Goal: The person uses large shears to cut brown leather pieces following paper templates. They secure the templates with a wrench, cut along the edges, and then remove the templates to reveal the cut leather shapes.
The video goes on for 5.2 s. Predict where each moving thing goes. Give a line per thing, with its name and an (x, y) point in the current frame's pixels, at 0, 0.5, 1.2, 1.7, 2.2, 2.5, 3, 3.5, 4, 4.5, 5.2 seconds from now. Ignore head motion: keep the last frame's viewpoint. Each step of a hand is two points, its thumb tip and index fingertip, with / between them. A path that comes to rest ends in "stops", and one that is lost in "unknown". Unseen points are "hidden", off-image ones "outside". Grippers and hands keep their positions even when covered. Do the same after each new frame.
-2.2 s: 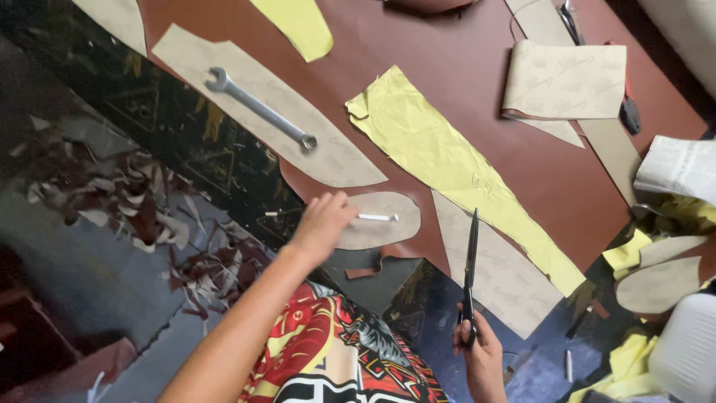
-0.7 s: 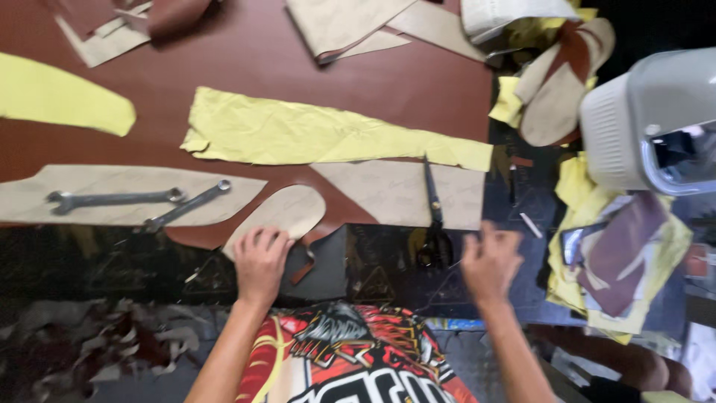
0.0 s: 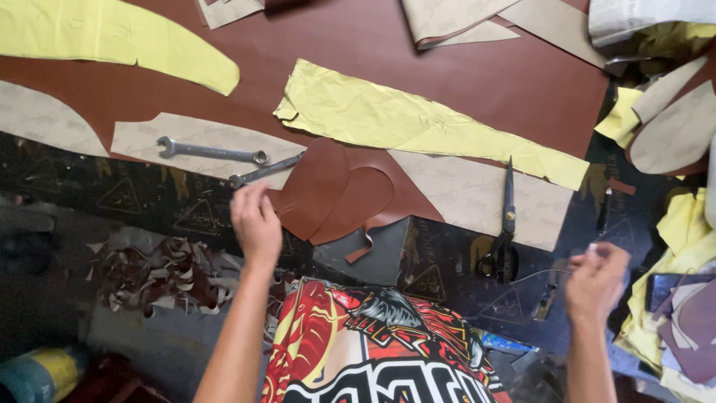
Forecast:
oval template, beige on one side and brown on the other: (311, 188) (303, 185) (303, 185) (303, 185) (303, 185) (303, 185) (303, 185) (303, 185) (303, 185) (307, 194) (411, 244)
oval brown leather cutout: (352, 204) (348, 197) (416, 214) (434, 214) (443, 209) (443, 209) (443, 209) (443, 209) (443, 209) (439, 230) (374, 221)
white marking pen: (592, 252) hidden hidden hidden hidden (466, 274) (468, 255) (478, 251) (492, 252) hidden hidden
left hand: (265, 199)/(266, 185) (338, 220)/(344, 192) (348, 232)/(353, 220) (405, 225)/(416, 195) (378, 257)/(384, 248) (427, 256)/(453, 241) (424, 258)/(458, 237) (425, 257)/(458, 234) (425, 259)/(459, 234) (302, 200)/(279, 175) (405, 246)/(402, 232)
right hand: (590, 254)/(593, 248) (367, 198)/(378, 185) (454, 196)/(455, 180) (454, 243)/(466, 233) (464, 271)/(474, 257) (448, 281)/(450, 268) (450, 262)/(453, 254) (457, 256)/(458, 252) (474, 261)/(476, 246) (447, 247)/(468, 244) (429, 293)/(431, 285)

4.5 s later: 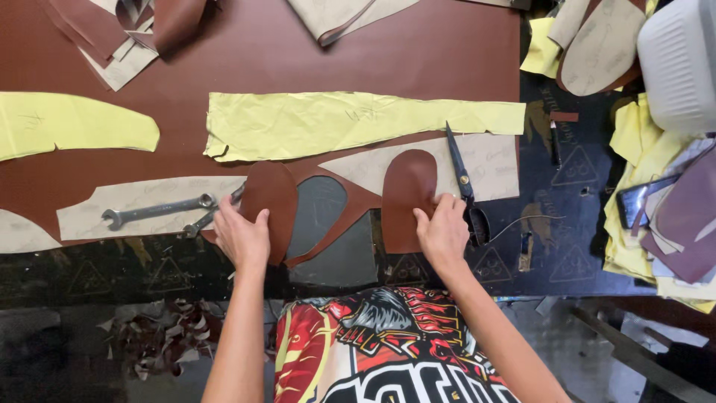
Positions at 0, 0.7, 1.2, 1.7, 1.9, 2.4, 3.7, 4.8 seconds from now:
oval template, beige on one side and brown on the other: (268, 209) (374, 224) (402, 237) (627, 25) (600, 31) stops
oval brown leather cutout: (407, 200) (334, 214) (444, 147) (548, 84) (553, 60) stops
white marking pen: hidden hidden hidden hidden (634, 79) (548, 148) (525, 159) (564, 201)
pointed beige template: (442, 163) (442, 163) (442, 163) (442, 163) (442, 163) (442, 163) (421, 160) (409, 168)
curved brown leather offcut: (349, 215) hidden hidden hidden hidden (345, 189) hidden (332, 208)
left hand: (264, 216)/(232, 200) (366, 228)/(364, 215) (400, 229)/(395, 212) (384, 222)/(383, 206) (349, 238)/(348, 226) (341, 225)/(341, 209) (373, 142)/(382, 123) (418, 188)/(417, 148)
right hand: (418, 214)/(437, 205) (388, 267)/(391, 258) (425, 220)/(416, 208) (650, 25)/(657, 22) (633, 62)/(638, 62) (539, 151)/(557, 131) (515, 168)/(531, 150) (496, 163)/(503, 166)

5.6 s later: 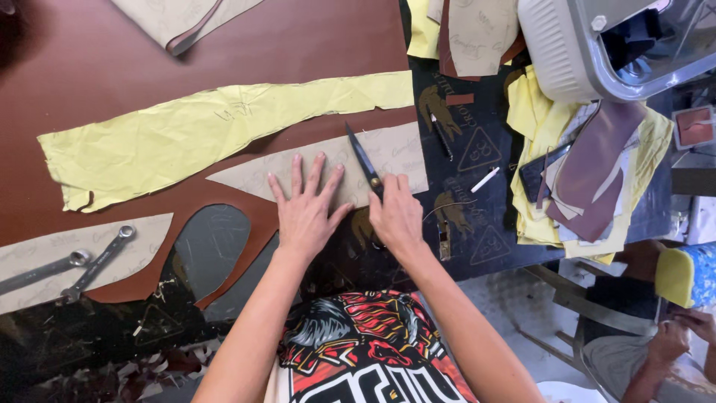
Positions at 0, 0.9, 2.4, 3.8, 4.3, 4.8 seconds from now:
large black shears: (374, 179) (501, 200) stops
large steel wrench: (36, 275) (36, 275) (36, 275) (36, 275) (36, 275) (42, 299)
long crumpled yellow paper template: (227, 121) (227, 121) (205, 134) (206, 145) stops
left hand: (350, 206)/(339, 166) (314, 207)/(297, 175) (188, 179)/(168, 155) (255, 302)/(249, 284) (97, 315)/(84, 302) (40, 313)/(34, 300)
right hand: (369, 194)/(382, 183) (437, 189)/(451, 176) (374, 145)/(374, 116) (472, 209)/(475, 200) (376, 247)/(375, 234) (386, 271)/(388, 260)

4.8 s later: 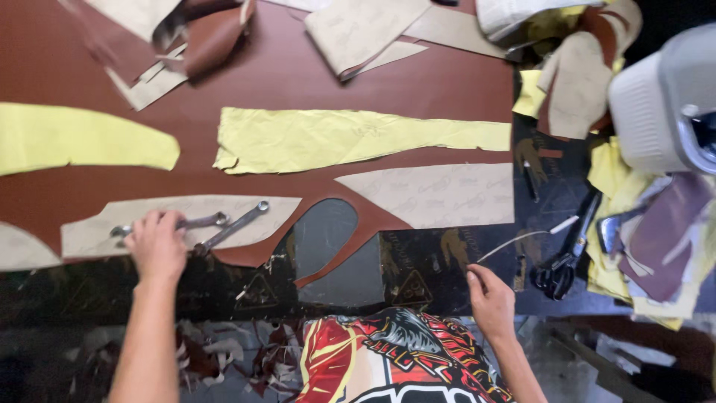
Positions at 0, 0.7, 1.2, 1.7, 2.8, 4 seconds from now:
large black shears: (576, 249) (576, 249) (570, 237) (582, 244) (444, 258) (424, 249)
large steel wrench: (173, 226) (388, 183) (427, 180) (434, 191) stops
left hand: (183, 233)/(183, 221) (395, 190)/(407, 177) (425, 189)/(436, 171) (376, 237)/(367, 231) (395, 230)/(399, 235) (392, 241)/(397, 247)
right hand: (471, 274)/(472, 266) (549, 270)/(567, 259) (542, 268)/(568, 253) (551, 275)/(569, 276) (473, 291)/(459, 282) (458, 276)/(445, 266)

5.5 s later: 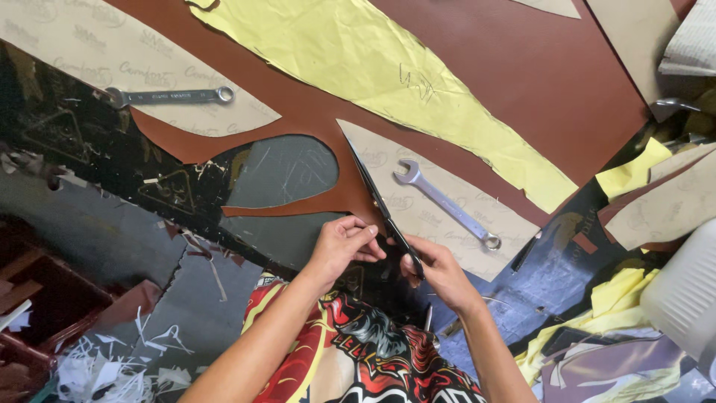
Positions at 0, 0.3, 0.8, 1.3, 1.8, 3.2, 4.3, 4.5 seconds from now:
large black shears: (383, 209) (380, 201) (381, 200) (418, 182) (396, 139) (378, 197) (504, 278) (492, 311)
curved brown leather offcut: (333, 200) (333, 200) (333, 200) (338, 203) (341, 217) (327, 241) hidden hidden
left hand: (373, 227)/(373, 234) (372, 226)/(375, 233) (373, 225)/(375, 232) (372, 234)/(374, 242) (374, 247)/(378, 253) (287, 291)/(278, 292) (487, 253)/(512, 235) (580, 286)/(642, 273)
right hand: (401, 258)/(390, 242) (398, 247)/(386, 231) (397, 242)/(386, 229) (450, 213)/(435, 210) (459, 152)/(430, 147) (438, 220)/(414, 199) (528, 330)/(511, 314) (504, 343)/(488, 321)

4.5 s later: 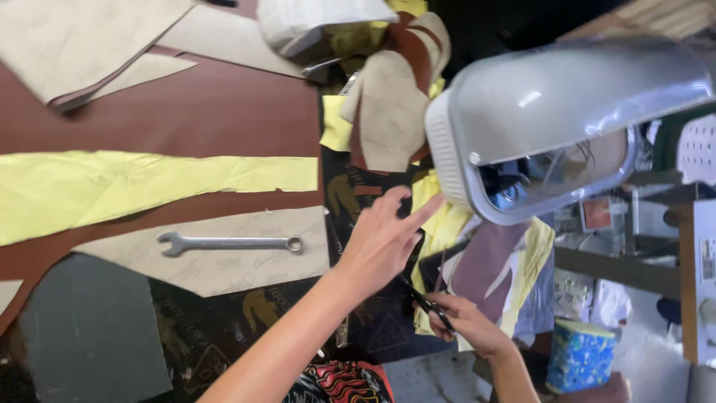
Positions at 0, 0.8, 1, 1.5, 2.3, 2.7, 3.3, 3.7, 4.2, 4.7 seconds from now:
large black shears: (412, 291) (395, 219) (384, 214) (366, 217) (367, 204) (372, 200) (375, 192) (369, 193) (361, 194) (348, 194)
left hand: (416, 237)/(438, 196) (293, 239)/(297, 221) (308, 237)/(314, 207) (315, 256)/(328, 231) (297, 242)/(296, 217) (295, 242)/(296, 215) (312, 242)/(291, 214) (315, 245)/(279, 217) (317, 243)/(276, 220) (314, 242)/(275, 221)
right hand: (435, 313)/(418, 300) (439, 240)/(427, 237) (426, 232)/(423, 235) (408, 239)/(401, 239) (406, 217)/(407, 209) (406, 215)/(411, 205) (425, 201)/(415, 190) (418, 202)/(410, 189) (416, 202)/(397, 196) (400, 205)/(387, 192)

